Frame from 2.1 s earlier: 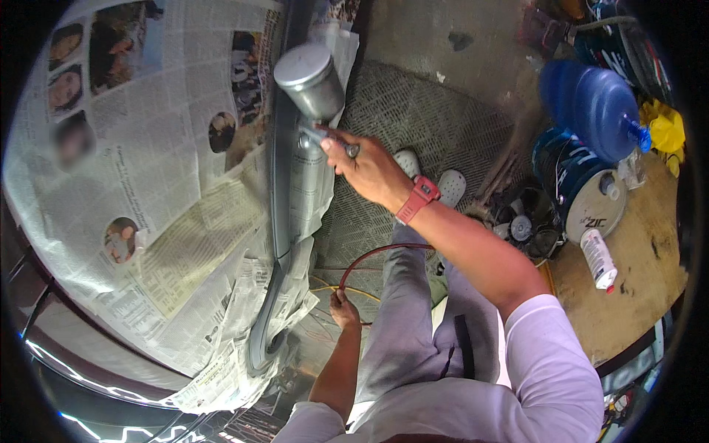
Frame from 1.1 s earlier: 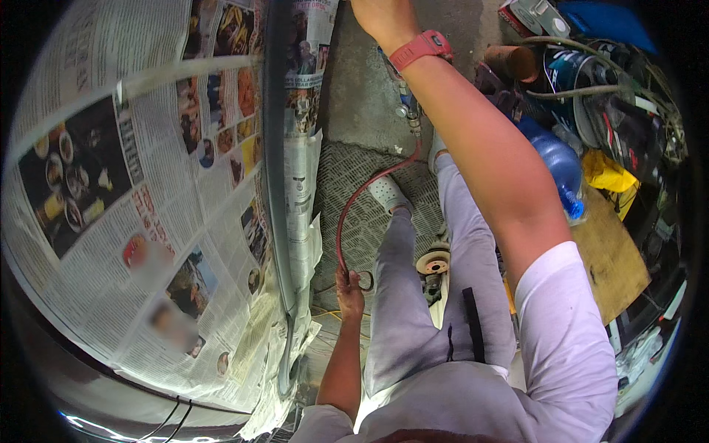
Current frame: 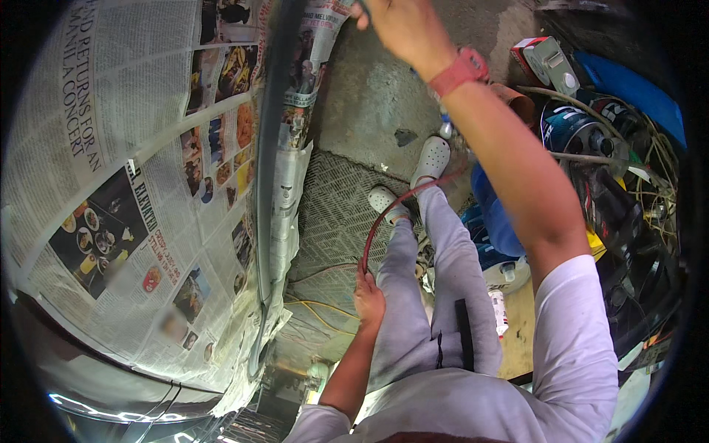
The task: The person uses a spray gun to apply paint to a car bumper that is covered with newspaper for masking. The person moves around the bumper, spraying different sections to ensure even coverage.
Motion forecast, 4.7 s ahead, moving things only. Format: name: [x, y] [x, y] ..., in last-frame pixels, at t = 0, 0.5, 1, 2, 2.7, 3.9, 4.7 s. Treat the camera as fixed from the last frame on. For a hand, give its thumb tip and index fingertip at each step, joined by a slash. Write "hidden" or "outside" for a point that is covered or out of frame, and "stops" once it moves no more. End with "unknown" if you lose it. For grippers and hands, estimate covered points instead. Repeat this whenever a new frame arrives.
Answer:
metal spray gun with paint cup: [357, 9] [291, 164] [345, 130] [352, 109] [317, 134] [339, 137] [322, 117]
red air hose: [383, 213] [376, 254] [360, 239] [329, 220] [333, 225] [360, 228] [363, 223]
left hand: [372, 274]/[360, 261] [380, 289]/[350, 285] [382, 283]/[345, 278] [367, 269]/[328, 263] [361, 261]/[323, 252] [373, 263]/[336, 249] [376, 265]/[341, 251]
right hand: outside [298, 188]/[299, 169] [351, 146]/[344, 144] [357, 120]/[341, 122] [328, 145]/[317, 142] [358, 152]/[345, 141] [329, 135]/[325, 117]

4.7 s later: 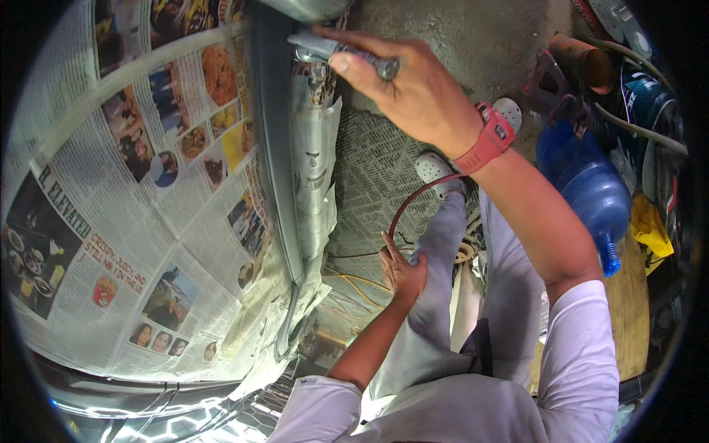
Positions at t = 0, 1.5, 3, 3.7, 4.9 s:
metal spray gun with paint cup: [321, 42] [337, 170] [345, 165] [366, 25] hidden
red air hose: [408, 199] [378, 232] [373, 225] [391, 193] [398, 69]
left hand: [421, 252]/[379, 233] [406, 266]/[366, 249] [412, 263]/[374, 241] [418, 256]/[374, 241] [368, 160]/[382, 168]
right hand: [330, 65]/[332, 46] [355, 179]/[342, 168] [356, 192]/[345, 170] [373, 46]/[368, 51] unknown

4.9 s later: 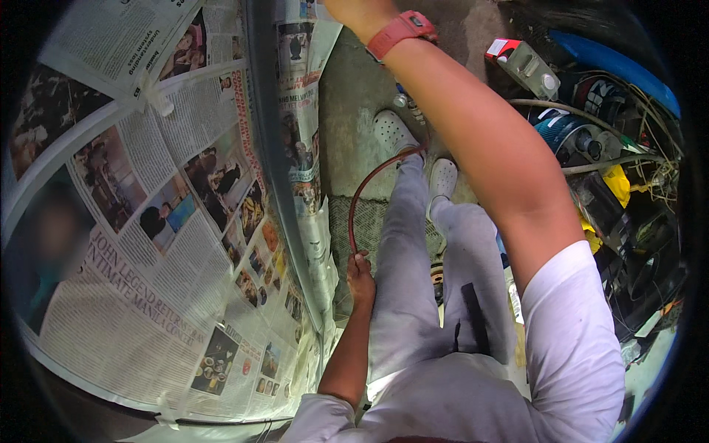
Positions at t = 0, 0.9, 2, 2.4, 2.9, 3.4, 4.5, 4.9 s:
metal spray gun with paint cup: [405, 97] [414, 68] [338, 4] [319, 85] outside [351, 8] [303, 30] [306, 48]
red air hose: [361, 186] [357, 162] [335, 152] [358, 171] [336, 149] [373, 157] [400, 170] [391, 178]
left hand: [357, 253]/[366, 253] [385, 226]/[366, 224] [391, 211]/[344, 210] [392, 210]/[346, 212] [395, 208]/[346, 208] [399, 206]/[358, 200] [409, 202]/[376, 196] [410, 207]/[376, 206]
right hand: outside outside outside/[333, 3] [333, 89]/[322, 104] outside/[335, 13] [368, 21]/[354, 22] [314, 39]/[318, 40] [315, 70]/[317, 61]

